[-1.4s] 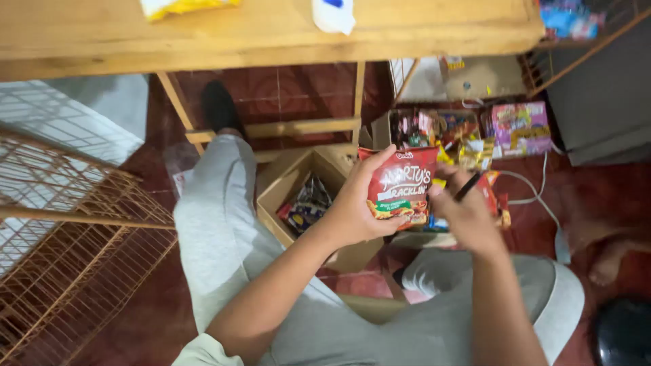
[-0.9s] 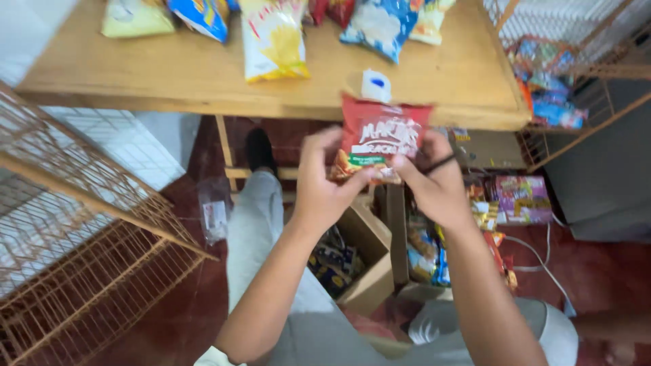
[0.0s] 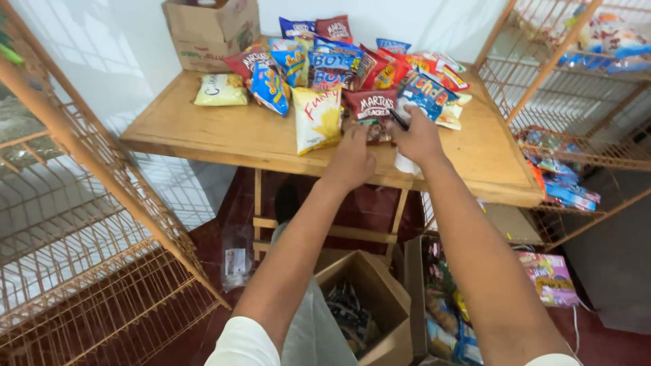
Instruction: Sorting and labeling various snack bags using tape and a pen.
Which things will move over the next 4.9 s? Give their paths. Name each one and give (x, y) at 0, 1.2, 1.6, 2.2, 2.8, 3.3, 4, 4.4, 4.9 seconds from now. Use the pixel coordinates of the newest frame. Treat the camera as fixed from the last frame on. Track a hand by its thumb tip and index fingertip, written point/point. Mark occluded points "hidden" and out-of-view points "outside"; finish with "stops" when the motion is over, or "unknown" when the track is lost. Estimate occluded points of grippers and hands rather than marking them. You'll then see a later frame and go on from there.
blue Funky snack bag: (440, 339) (440, 339) (442, 312) (452, 304) (443, 261) (409, 293) (410, 296) (406, 309) (406, 309)
black pen: (399, 119) hidden hidden hidden (475, 284) (434, 294) (437, 273) (440, 255) (410, 148)
left hand: (370, 154)/(364, 124) (447, 297)/(445, 291) (422, 323)/(428, 312) (431, 315)/(423, 300) (437, 259)/(431, 255) (401, 285)/(396, 284) (399, 280)/(383, 272) (400, 213)/(397, 196) (387, 158)/(394, 137)
right hand: (387, 125)/(404, 111) (496, 263)/(472, 280) (444, 334)/(464, 329) (460, 320)/(470, 320) (462, 279)/(459, 275) (420, 293)/(423, 287) (429, 289)/(430, 286) (430, 251)/(434, 257) (401, 163)/(415, 146)

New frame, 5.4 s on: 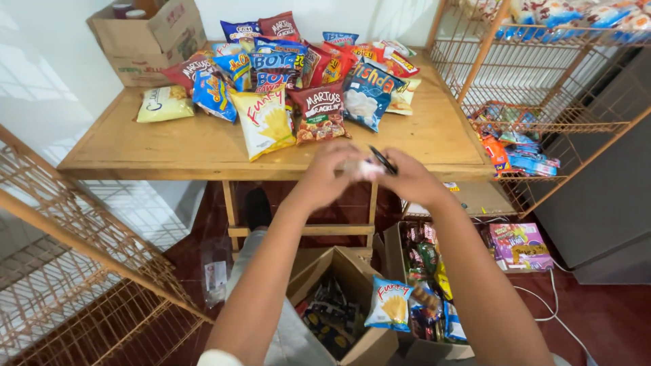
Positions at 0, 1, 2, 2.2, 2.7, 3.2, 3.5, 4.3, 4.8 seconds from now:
white tape roll with blue core: (365, 169) (407, 267) (423, 251) (425, 251) (426, 252) (424, 251) (422, 251) (422, 249) (414, 252)
black pen: (382, 160) (423, 268) (436, 262) (436, 264) (435, 266) (433, 268) (433, 267) (437, 262) (437, 260)
left hand: (359, 175)/(361, 157) (403, 274)/(407, 262) (411, 258)/(408, 252) (412, 255)/(411, 250) (412, 257)/(409, 253) (408, 256)/(408, 251) (406, 255)/(407, 250) (406, 252)/(410, 245) (397, 243)/(396, 240)
right hand: (371, 179)/(377, 168) (412, 282)/(406, 276) (413, 268)/(418, 257) (416, 266)/(421, 253) (414, 268)/(423, 255) (412, 267)/(421, 255) (410, 268)/(420, 254) (411, 266)/(419, 255) (413, 265)/(414, 260)

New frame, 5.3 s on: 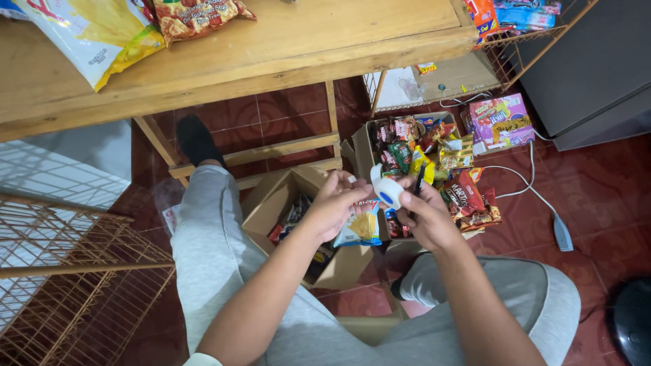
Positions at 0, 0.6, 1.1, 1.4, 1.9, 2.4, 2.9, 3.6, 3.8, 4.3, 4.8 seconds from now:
blue Funky snack bag: (360, 223) (360, 223) (360, 223) (360, 223) (360, 223) (360, 223) (360, 223) (359, 227) (357, 224) (355, 191) (351, 184)
white tape roll with blue core: (388, 191) (372, 195) (291, 59) (288, 64) (274, 58) stops
black pen: (419, 181) (407, 189) (328, 39) (315, 31) (372, 41) (414, 179) (393, 206) (369, 210) (375, 204) (392, 188) (382, 185)
left hand: (366, 189)/(353, 180) (357, 178)/(332, 159) (287, 33)/(247, 2) (277, 40)/(244, 17) (284, 73)/(259, 33) (358, 182)/(355, 176) (374, 216)/(370, 211) (363, 236)/(335, 203) (365, 233)/(341, 191) (366, 226)/(351, 175) (365, 219)/(346, 164)
right hand: (405, 192)/(401, 188) (377, 208)/(383, 186) (312, 76)/(318, 40) (304, 79)/(314, 43) (331, 62)/(350, 21) (379, 193)/(375, 176) (379, 211)/(380, 211) (363, 222)/(363, 222) (367, 218)/(365, 214) (371, 201)/(372, 194) (357, 204)/(365, 170)

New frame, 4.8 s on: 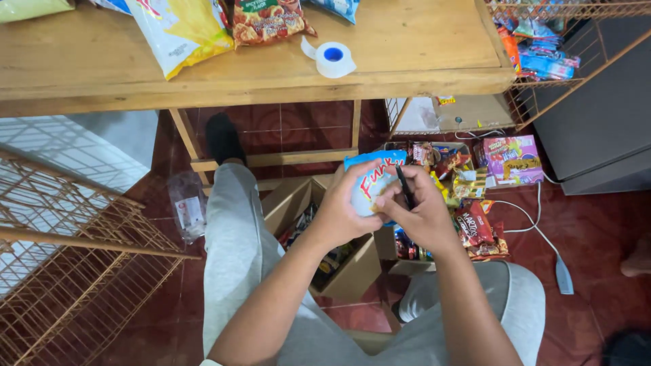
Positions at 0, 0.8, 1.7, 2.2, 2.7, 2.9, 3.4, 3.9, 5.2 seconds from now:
blue Funky snack bag: (374, 183) (370, 181) (369, 180) (370, 183) (369, 183) (370, 183) (380, 192) (382, 194) (386, 197)
black pen: (404, 186) (399, 185) (412, 185) (400, 189) (397, 188) (406, 190) (465, 206) (439, 213) (451, 234)
left hand: (385, 216)/(374, 163) (379, 215)/(372, 158) (382, 214)/(366, 155) (387, 214)/(368, 159) (382, 212)/(367, 159) (383, 215)/(368, 158) (390, 226)/(377, 165) (390, 230)/(379, 167) (393, 234)/(384, 170)
right hand: (379, 201)/(389, 171) (376, 202)/(385, 176) (386, 194)/(393, 183) (370, 203)/(388, 176) (371, 204)/(386, 175) (387, 194)/(387, 179) (496, 178)/(431, 176) (434, 198)/(407, 210) (395, 220)/(407, 214)

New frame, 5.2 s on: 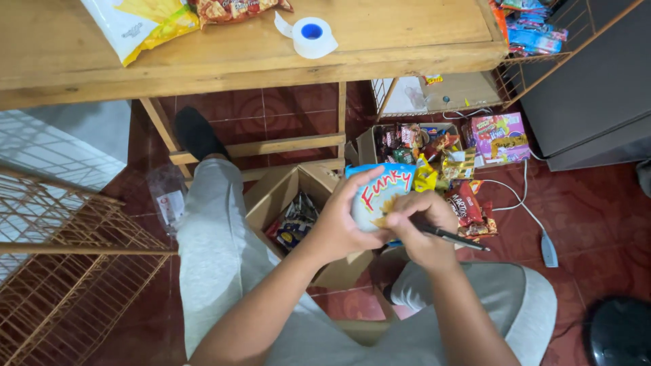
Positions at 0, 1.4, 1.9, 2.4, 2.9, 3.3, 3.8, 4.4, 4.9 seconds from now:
blue Funky snack bag: (381, 198) (378, 215) (368, 202) (362, 202) (363, 200) (361, 200) (345, 190) (231, 2) (191, 9)
black pen: (450, 236) (462, 186) (431, 242) (423, 241) (421, 243) (452, 212) (407, 203) outside (264, 5)
left hand: (389, 236)/(379, 170) (386, 253)/(376, 177) (380, 240)/(365, 170) (374, 239)/(361, 169) (373, 238)/(360, 168) (373, 232)/(356, 163) (354, 229)/(297, 150) (212, 67)/outside (214, 74)/outside
right hand: (391, 222)/(403, 216) (459, 154)/(451, 171) (376, 217)/(396, 227) (368, 218)/(386, 226) (364, 221)/(379, 234) (423, 195)/(418, 195) (364, 213)/(366, 185) (253, 31)/outside (248, 31)/outside

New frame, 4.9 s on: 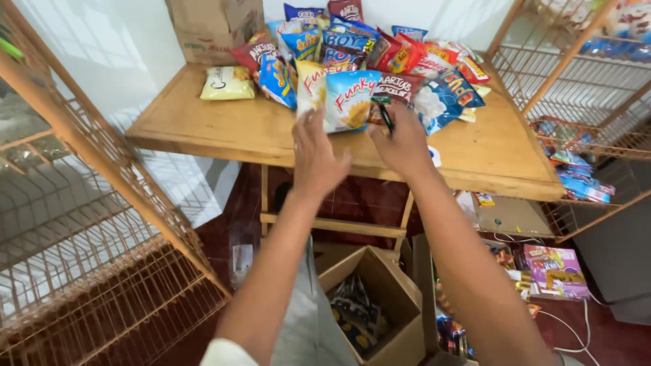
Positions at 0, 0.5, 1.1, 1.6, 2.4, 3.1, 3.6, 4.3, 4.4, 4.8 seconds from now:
black pen: (386, 116) (472, 250) (540, 355) (544, 331) (507, 325) (484, 296) (448, 276) (426, 287) (427, 289) (432, 297)
red Marty's Cracklin' snack bag: (516, 304) (516, 304) (516, 304) (514, 313) (462, 310) (456, 298) (422, 276) (410, 276) (412, 277) (410, 297)
left hand: (347, 149)/(318, 105) (439, 277)/(438, 265) (483, 326)/(481, 321) (500, 311)/(493, 291) (454, 304)/(453, 302) (462, 294)/(455, 281) (423, 260)/(408, 242) (413, 254)/(410, 250) (414, 251)/(411, 248) (406, 290)/(389, 271)
right hand: (372, 128)/(386, 110) (474, 264)/(462, 269) (520, 340)/(520, 339) (531, 318)/(526, 318) (492, 323)/(491, 329) (475, 292)/(468, 294) (436, 276)/(436, 274) (416, 287)/(422, 275) (415, 290)/(424, 277) (424, 297)/(416, 304)

